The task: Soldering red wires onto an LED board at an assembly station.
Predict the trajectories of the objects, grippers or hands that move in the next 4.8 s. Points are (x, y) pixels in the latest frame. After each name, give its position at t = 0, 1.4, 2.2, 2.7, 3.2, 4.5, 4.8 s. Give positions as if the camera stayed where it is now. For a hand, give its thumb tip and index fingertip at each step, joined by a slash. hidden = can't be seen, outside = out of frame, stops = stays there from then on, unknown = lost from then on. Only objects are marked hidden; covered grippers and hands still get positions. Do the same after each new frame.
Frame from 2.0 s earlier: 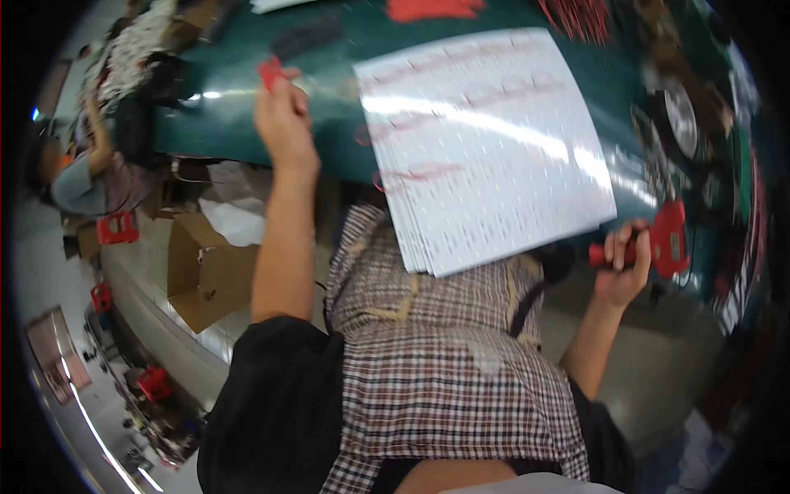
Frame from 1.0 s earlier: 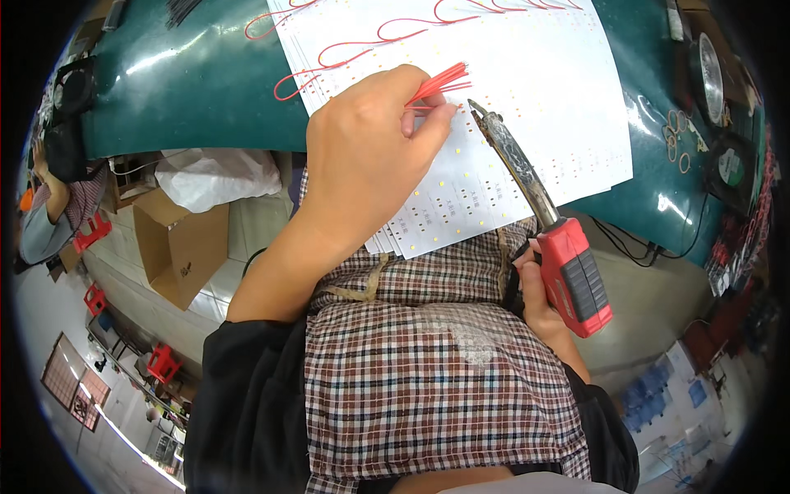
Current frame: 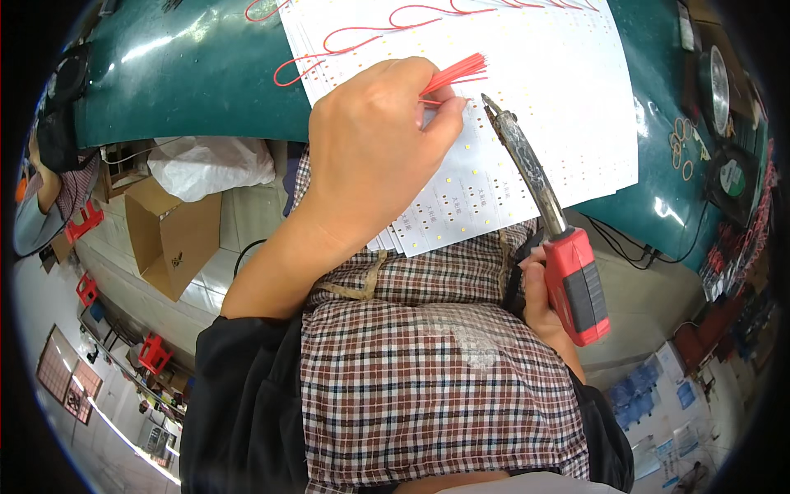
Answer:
red soldering gun: (570, 266) (587, 269) (570, 258) (594, 265) (594, 263) (602, 261) (608, 264)
bundle of short red wires: (454, 73) (472, 63) (479, 61) (478, 57) (503, 62) (492, 68) (445, 21)
left hand: (451, 103)/(433, 96) (479, 93)/(462, 81) (470, 88)/(452, 80) (478, 80)/(460, 66) (495, 85)/(475, 78) (490, 85)/(475, 72) (502, 59)/(485, 35)
right hand: (518, 265)/(529, 257) (530, 265)/(533, 259) (519, 258)/(528, 246) (539, 259)/(540, 254) (538, 258)/(540, 249) (549, 254)/(550, 248) (560, 253)/(556, 254)

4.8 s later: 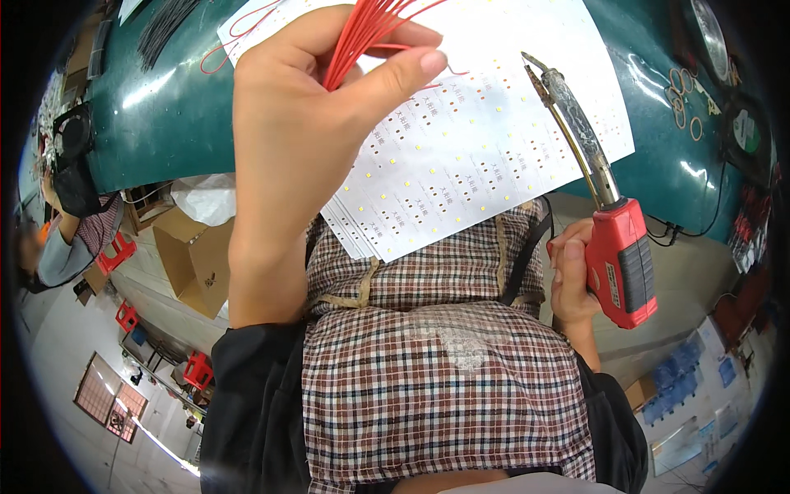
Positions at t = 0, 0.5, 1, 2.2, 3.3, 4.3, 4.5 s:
red soldering gun: (617, 247) (616, 245) (601, 237) (620, 241) (613, 242) (625, 235) (620, 232)
bundle of short red wires: (360, 31) (438, 31) (460, 37) (498, 30) (491, 24) (512, 15) (510, 16)
left hand: (429, 50)/(409, 30) (475, 55)/(461, 35) (468, 72)/(449, 68) (507, 34)/(499, 25) (494, 58)/(471, 62) (527, 40)/(495, 40) (516, 44)/(485, 43)
right hand: (561, 241)/(560, 241) (563, 242)/(563, 234) (542, 238)/(549, 225) (568, 235)/(569, 228) (553, 236)/(558, 224) (568, 230)/(570, 223) (566, 229)/(569, 220)

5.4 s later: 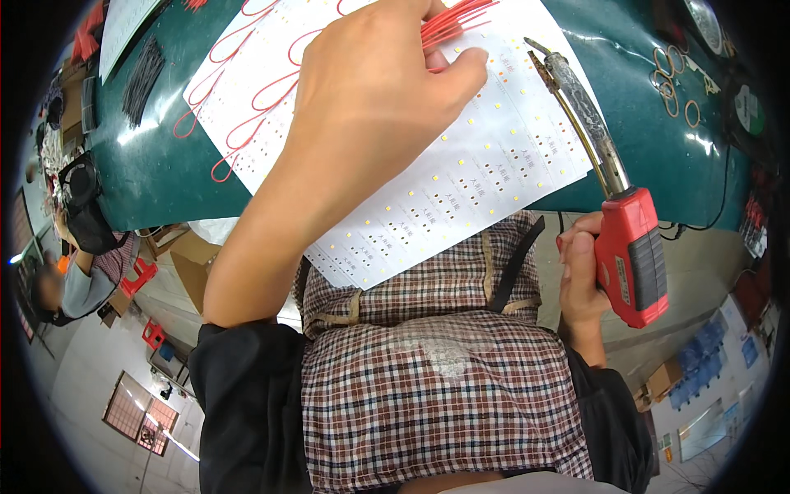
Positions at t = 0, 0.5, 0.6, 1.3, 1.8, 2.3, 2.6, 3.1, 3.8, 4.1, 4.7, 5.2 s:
red soldering gun: (628, 238) (624, 231) (622, 228) (634, 237) (650, 237) (637, 225) (631, 218) (636, 219) (659, 239) (660, 241) (645, 174) (625, 148)
bundle of short red wires: (452, 21) (481, 13) (484, 14) (483, 15) (486, 9) (489, 4) (489, 4) (494, 2) (507, 2) (516, 15) (321, 166) (358, 220)
stack of white LED boards: (413, 115) (413, 115) (413, 115) (413, 115) (413, 115) (413, 115) (413, 115) (413, 115) (413, 115) (413, 115) (413, 115) (404, 69)
left hand: (461, 46)/(426, 51) (485, 42)/(456, 48) (483, 43)/(454, 49) (473, 48)/(445, 56) outside (503, 29)/(478, 37) (508, 36)/(480, 42) (514, 34)/(483, 35) (503, 42)/(475, 41) (503, 47)/(482, 41) (334, 182)/(319, 194) (377, 236)/(372, 230)
right hand: (571, 232)/(575, 226) (571, 227)/(575, 215) (569, 225)/(569, 219) (579, 228)/(578, 232) (595, 228)/(597, 220) (586, 220)/(586, 212) (582, 213)/(582, 212) (589, 214)/(586, 216) (605, 225)/(604, 223) (608, 229)/(608, 220) (587, 173)/(612, 142) (547, 157)/(559, 141)

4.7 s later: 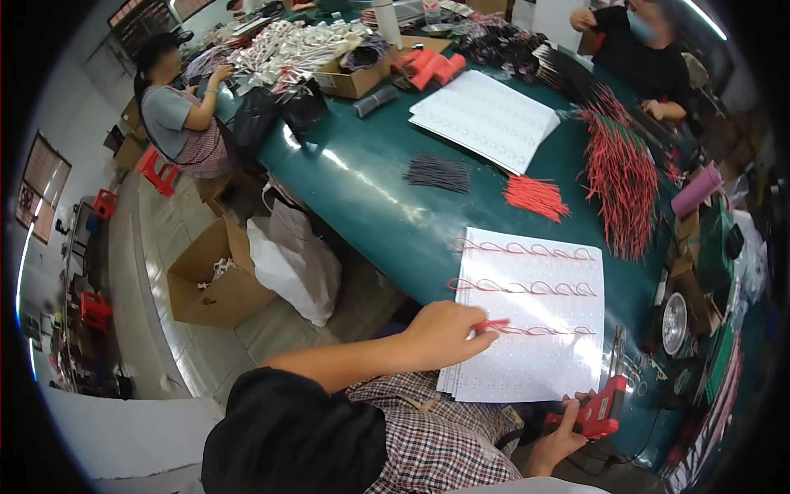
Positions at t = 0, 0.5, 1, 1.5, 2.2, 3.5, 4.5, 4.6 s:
red soldering gun: (602, 408) (598, 392) (598, 423) (533, 474) (518, 469) (532, 476) (522, 471) (529, 475)
bundle of short red wires: (491, 326) (447, 366) (445, 356) (464, 356) (467, 360) (478, 351) stops
stack of white LED boards: (528, 315) (532, 317) (524, 352) stops
left hand: (494, 337)/(470, 336) (457, 380)/(444, 377) (450, 366)/(440, 356) (462, 371)/(457, 364) (466, 374)/(461, 368) (477, 373)/(472, 361) (476, 372)/(466, 366) (475, 371)/(465, 366)
right hand: (574, 402)/(591, 392) (558, 389)/(565, 385) (559, 419)/(578, 402) (491, 470)/(503, 460) stops

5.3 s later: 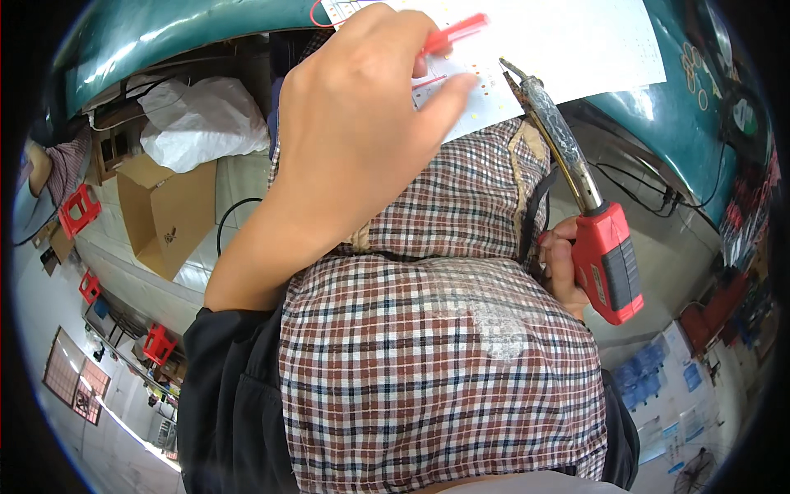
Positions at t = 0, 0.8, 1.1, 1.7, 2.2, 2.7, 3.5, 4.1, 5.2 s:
red soldering gun: (604, 248) (587, 237) (599, 248) (618, 246) (597, 238) (599, 245) (609, 240) (606, 235) (635, 241)
bundle of short red wires: (454, 33) (463, 42) (463, 43) (391, 8) (473, 19) (478, 20) (500, 19) (504, 21) outside
left hand: (448, 63)/(431, 47) (449, 75)/(425, 72) (449, 77)/(424, 76) (494, 11)/(470, 10) (475, 64)/(457, 52) (478, 63)/(454, 53) (482, 53)/(455, 46) (487, 57)/(460, 50) outside
right hand: (545, 245)/(549, 227) (529, 237)/(542, 217) (537, 240)/(546, 223) (561, 236)/(564, 234) (537, 236)/(549, 218) (538, 239)/(549, 222) (548, 237)/(554, 219) (552, 229)/(560, 219) (586, 224)/(584, 231)

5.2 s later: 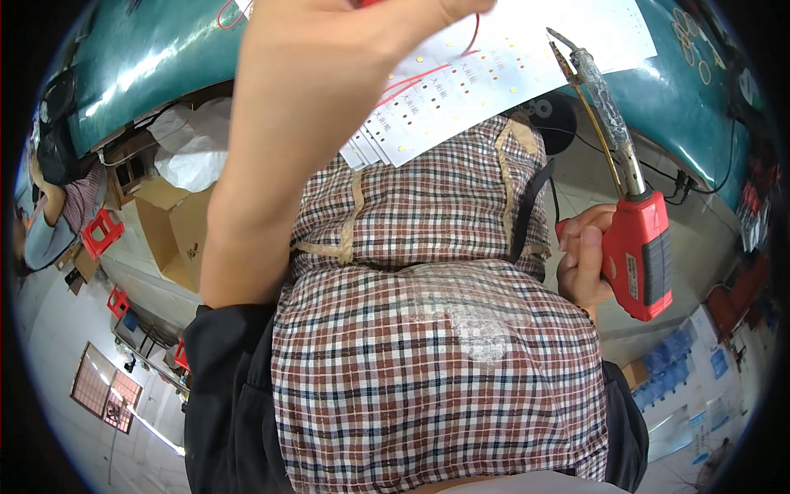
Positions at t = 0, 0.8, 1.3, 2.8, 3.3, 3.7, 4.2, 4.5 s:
red soldering gun: (637, 240) (606, 229) (623, 237) (624, 223) (634, 232) (652, 230) (636, 225) (627, 220)
bundle of short red wires: (370, 4) (459, 11) (466, 9) (506, 6) (510, 6) outside outside outside
left hand: outside (472, 41)/(440, 38) (475, 41)/(437, 40) (497, 34)/(465, 29) (500, 36)/(468, 28) outside (531, 20)/(499, 17) (518, 24)/(485, 21)
right hand: (582, 224)/(581, 230) (543, 227)/(551, 217) (561, 226)/(567, 216) (572, 214)/(573, 217) (579, 217)/(581, 218) (600, 212)/(603, 210) (581, 212)/(587, 199) (577, 211)/(577, 210)

